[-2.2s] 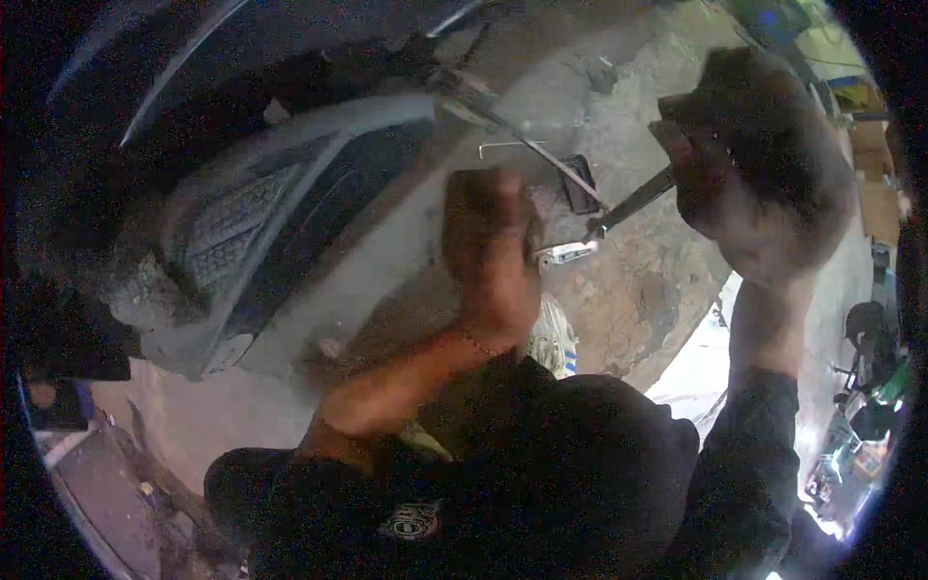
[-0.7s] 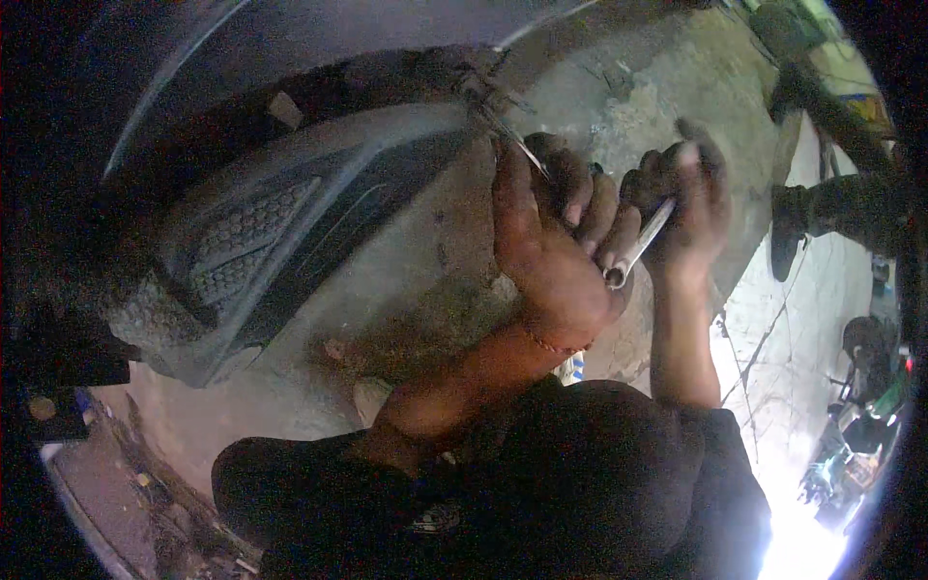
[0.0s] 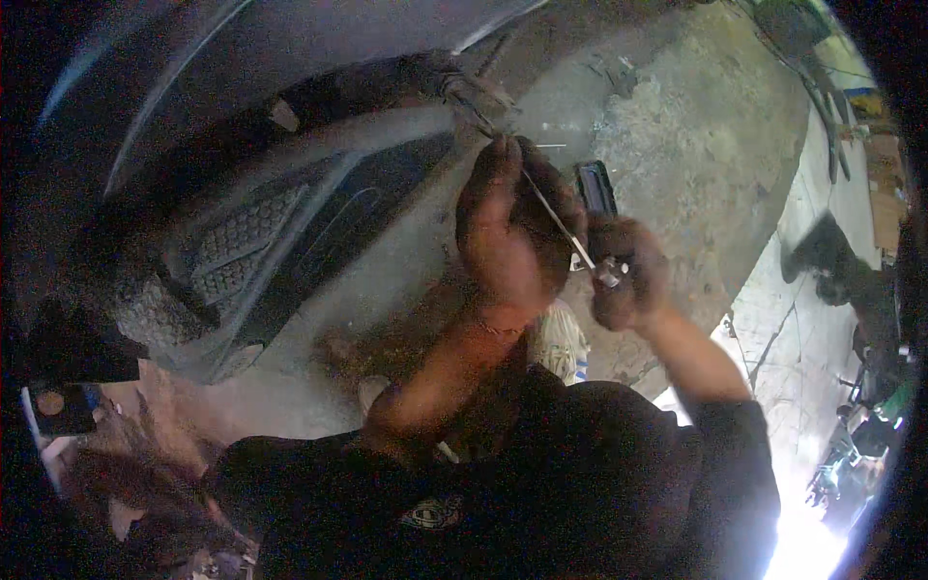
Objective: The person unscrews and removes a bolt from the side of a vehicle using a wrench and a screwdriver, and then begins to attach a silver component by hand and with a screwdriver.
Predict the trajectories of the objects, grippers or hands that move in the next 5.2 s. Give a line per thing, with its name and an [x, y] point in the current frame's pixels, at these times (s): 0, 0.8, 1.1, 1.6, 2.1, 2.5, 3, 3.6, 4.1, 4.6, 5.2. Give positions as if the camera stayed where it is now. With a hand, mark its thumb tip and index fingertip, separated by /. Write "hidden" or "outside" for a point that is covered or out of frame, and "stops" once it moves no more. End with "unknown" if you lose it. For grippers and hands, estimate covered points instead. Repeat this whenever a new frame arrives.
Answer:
silver combination wrench: [612, 271] [597, 262] [594, 257] [618, 246] [629, 242] [609, 253] [587, 264] [600, 260] [606, 259] [607, 280] [613, 265]
long L-shaped hex key: [554, 215] [553, 180] [553, 173] [558, 182] [552, 185] [538, 200] [502, 213] [539, 187] [543, 183] [553, 182] [550, 176]
left hand: [502, 147]/[530, 161] [567, 314]/[550, 244] [576, 319]/[565, 255] [616, 292]/[613, 261] [625, 278]/[627, 267] [581, 280]/[586, 267] [542, 319]/[544, 268] [588, 260]/[575, 228] [603, 257]/[583, 227] [633, 238]/[602, 248] [623, 242]/[602, 236]
right hand: [592, 273]/[587, 261] [612, 265]/[574, 245] [597, 267]/[573, 250] [603, 264]/[618, 205] [643, 251]/[649, 216] [622, 263]/[632, 230] [632, 248]/[623, 205] [618, 284]/[602, 225] [630, 258]/[585, 219] [647, 228]/[595, 239] [661, 246]/[593, 230]

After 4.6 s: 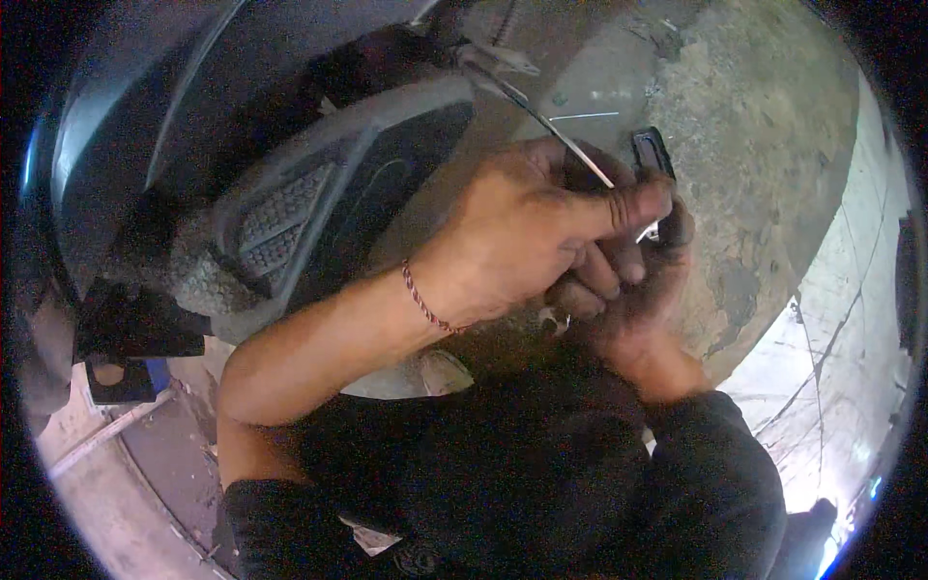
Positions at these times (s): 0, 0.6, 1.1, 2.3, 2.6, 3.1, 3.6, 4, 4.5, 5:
silver combination wrench: [638, 244] [643, 227] [637, 241] [593, 256] [593, 259] [656, 218] [706, 183] [678, 210] [672, 188] [637, 231]
left hand: [652, 193]/[628, 208] [640, 197]/[624, 195] [628, 194]/[606, 185] [582, 288]/[574, 296] [591, 287]/[566, 313] [589, 285]/[647, 217] [736, 168]/[701, 129] [559, 268]/[582, 209] [590, 238]/[628, 222] [605, 254]/[629, 230]
right hand: [680, 186]/[620, 199] [690, 203]/[622, 191] [643, 225]/[631, 188] [629, 233]/[611, 199] [607, 234]/[608, 200] [564, 227]/[576, 219] [646, 158]/[655, 204] [626, 183]/[576, 158] [601, 176]/[573, 133] [663, 238]/[643, 184]

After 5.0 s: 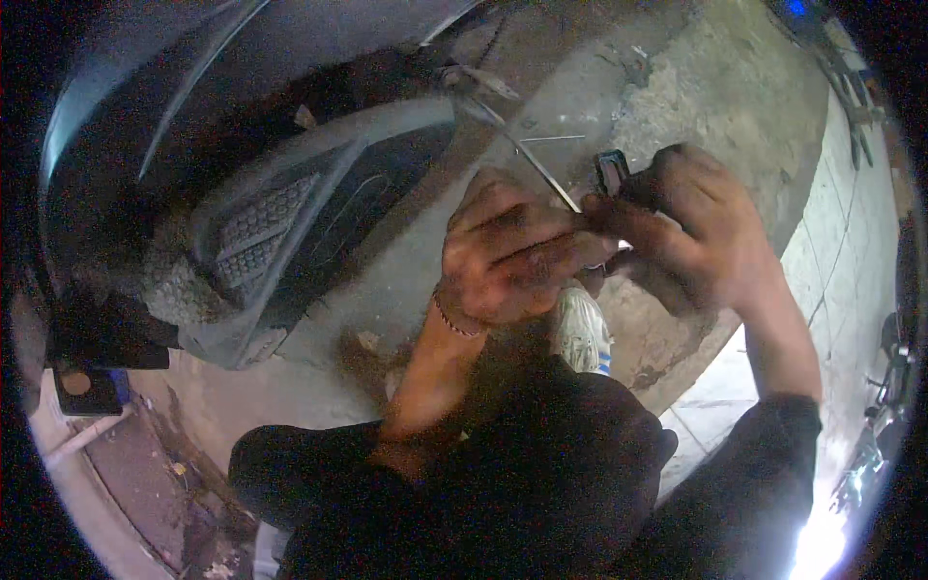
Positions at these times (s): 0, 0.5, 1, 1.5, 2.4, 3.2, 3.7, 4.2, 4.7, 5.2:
silver combination wrench: [612, 249] [606, 242] [601, 236] [583, 245] [569, 276] [581, 262] [594, 262] [602, 274] [685, 248] [700, 198]
long L-shaped hex key: [534, 162] [543, 168] [552, 174] [547, 164] [546, 165] [551, 149] [553, 149] [582, 157] [705, 237] [693, 185]
left hand: [580, 271]/[605, 248] [630, 239]/[645, 204] [555, 285]/[540, 240] [550, 259]/[555, 236] [560, 291]/[552, 284] [562, 277]/[545, 274] [555, 275]/[529, 277] [562, 289]/[540, 282] [481, 157]/[503, 144] [465, 140]/[491, 112]
right hand: [635, 256]/[621, 207] [627, 238]/[583, 211] [617, 218]/[573, 217] [642, 223]/[624, 188] [611, 252]/[581, 225] [583, 261]/[577, 216] [586, 224]/[571, 202] [575, 226]/[576, 196] [630, 250]/[631, 215] [713, 166]/[712, 162]

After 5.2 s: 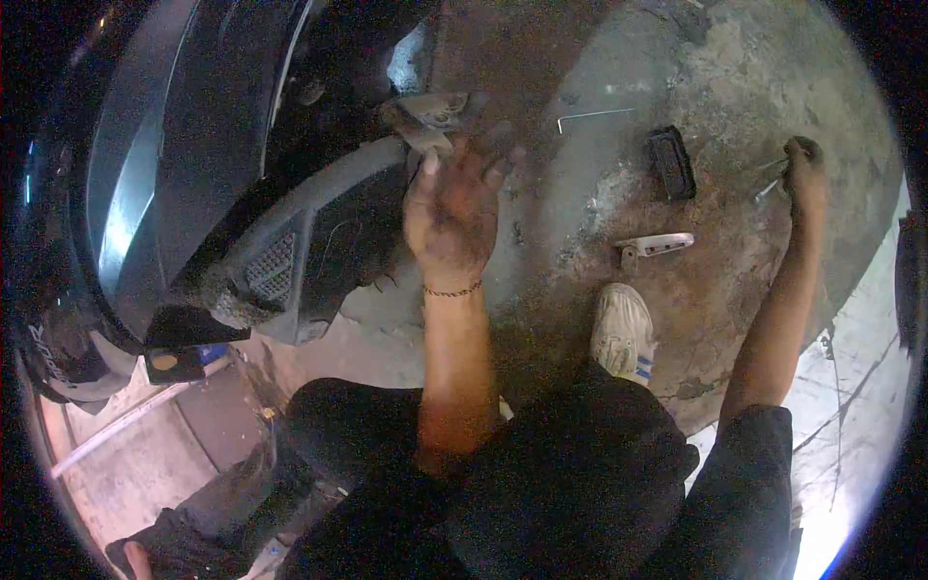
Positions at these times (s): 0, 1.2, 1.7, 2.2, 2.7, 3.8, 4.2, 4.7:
silver combination wrench: [773, 184] [762, 154] stops
long L-shaped hex key: [768, 165] [739, 161] stops
silver metal footpeg: [652, 246] [525, 185] [503, 171] [464, 165] [485, 168] [449, 214] stops
left hand: [422, 169]/[460, 123] [466, 179]/[501, 137] [443, 181]/[477, 117] [376, 148]/[425, 94] [428, 159]/[469, 110] [530, 216]/[522, 212] [503, 264]/[492, 259] [518, 210]/[502, 205]
right hand: [790, 142]/[791, 136] [549, 200]/[566, 198] [528, 172]/[551, 176] [481, 142]/[513, 146] [508, 153]/[524, 149] [640, 230]/[647, 216] [616, 241]/[620, 225] [609, 241]/[613, 222]

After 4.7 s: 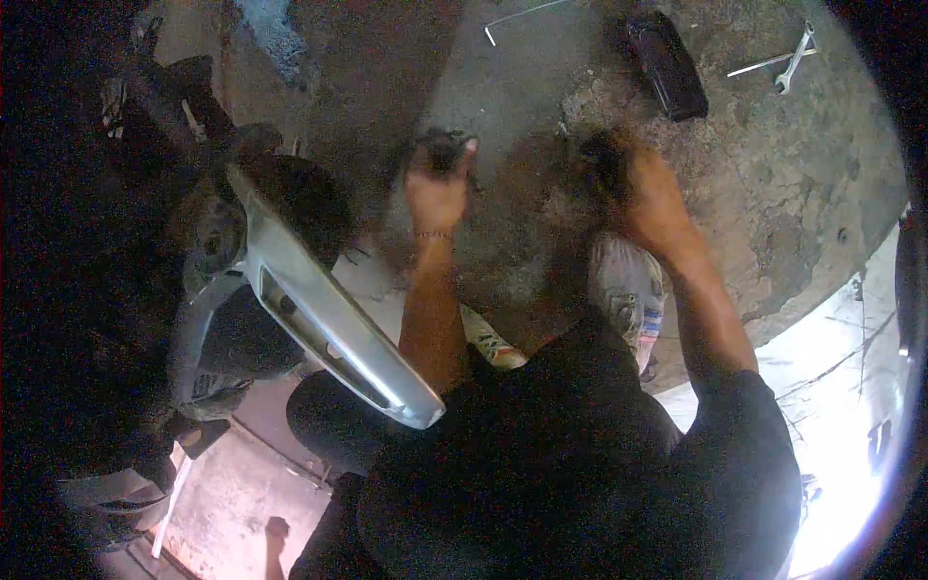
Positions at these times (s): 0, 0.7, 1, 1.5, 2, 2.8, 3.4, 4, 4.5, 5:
silver metal footpeg: [331, 312] [331, 312] [331, 312] [331, 312] [331, 312] [331, 312] [331, 312] [343, 297] [338, 316] [345, 295]
small metal pivot bolt: hidden hidden [554, 158] [548, 166] [552, 142] [525, 116] [486, 83] [264, 164] [192, 241] [210, 207]
left hand: [470, 147]/[452, 141] [491, 181]/[481, 177] [524, 160]/[537, 147] [520, 170]/[509, 155] [519, 163]/[511, 148] [494, 142]/[495, 135] [386, 206]/[421, 148] [275, 351]/[331, 233] [246, 324]/[287, 225] [256, 260]/[280, 192]
right hand: [594, 175]/[595, 145] [547, 202]/[553, 168] [552, 172]/[552, 153] [556, 166]/[560, 157] [561, 157]/[570, 145] [549, 139]/[547, 122] [496, 87]/[505, 46] [304, 191]/[297, 111] [239, 221]/[195, 205] [251, 193]/[231, 143]

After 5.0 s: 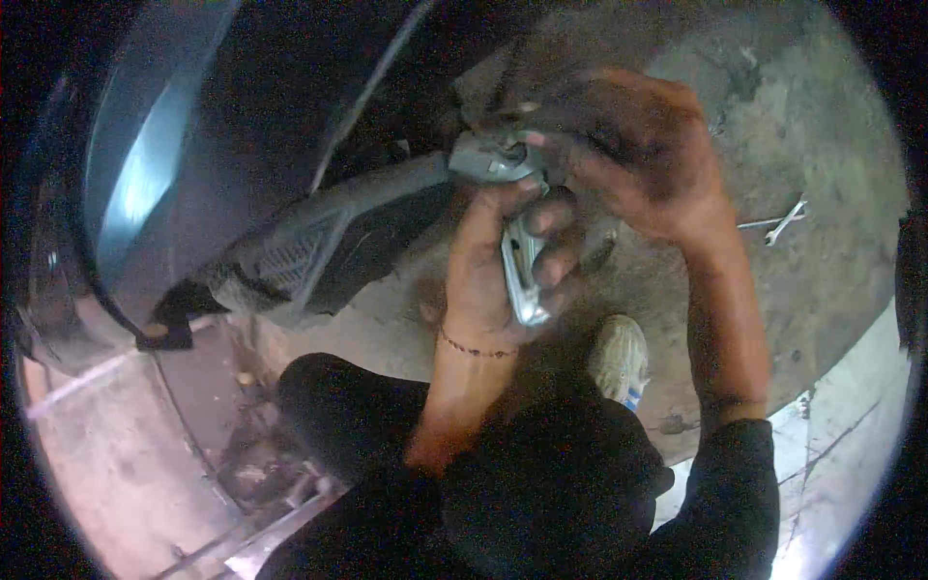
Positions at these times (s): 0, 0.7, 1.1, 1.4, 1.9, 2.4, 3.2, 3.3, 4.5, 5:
silver metal footpeg: [519, 239] [499, 238] [499, 215] [510, 208] [488, 232] [478, 240] [489, 214] [482, 207] [495, 231] [489, 238]
left hand: [506, 180]/[545, 161] [558, 186]/[598, 190] [544, 178]/[590, 173] [518, 196]/[540, 222] [468, 224]/[539, 186] [463, 228]/[538, 184] [465, 199]/[509, 131] [470, 190]/[511, 140] [480, 208]/[520, 152] [471, 199]/[551, 159]
right hand: [557, 149]/[568, 124] [539, 105]/[562, 76] [557, 104]/[578, 78] [522, 120]/[550, 96] [529, 144]/[543, 117] [531, 149]/[540, 117] [523, 113]/[544, 102] [525, 107]/[544, 90] [536, 138]/[537, 98] [534, 147]/[541, 119]

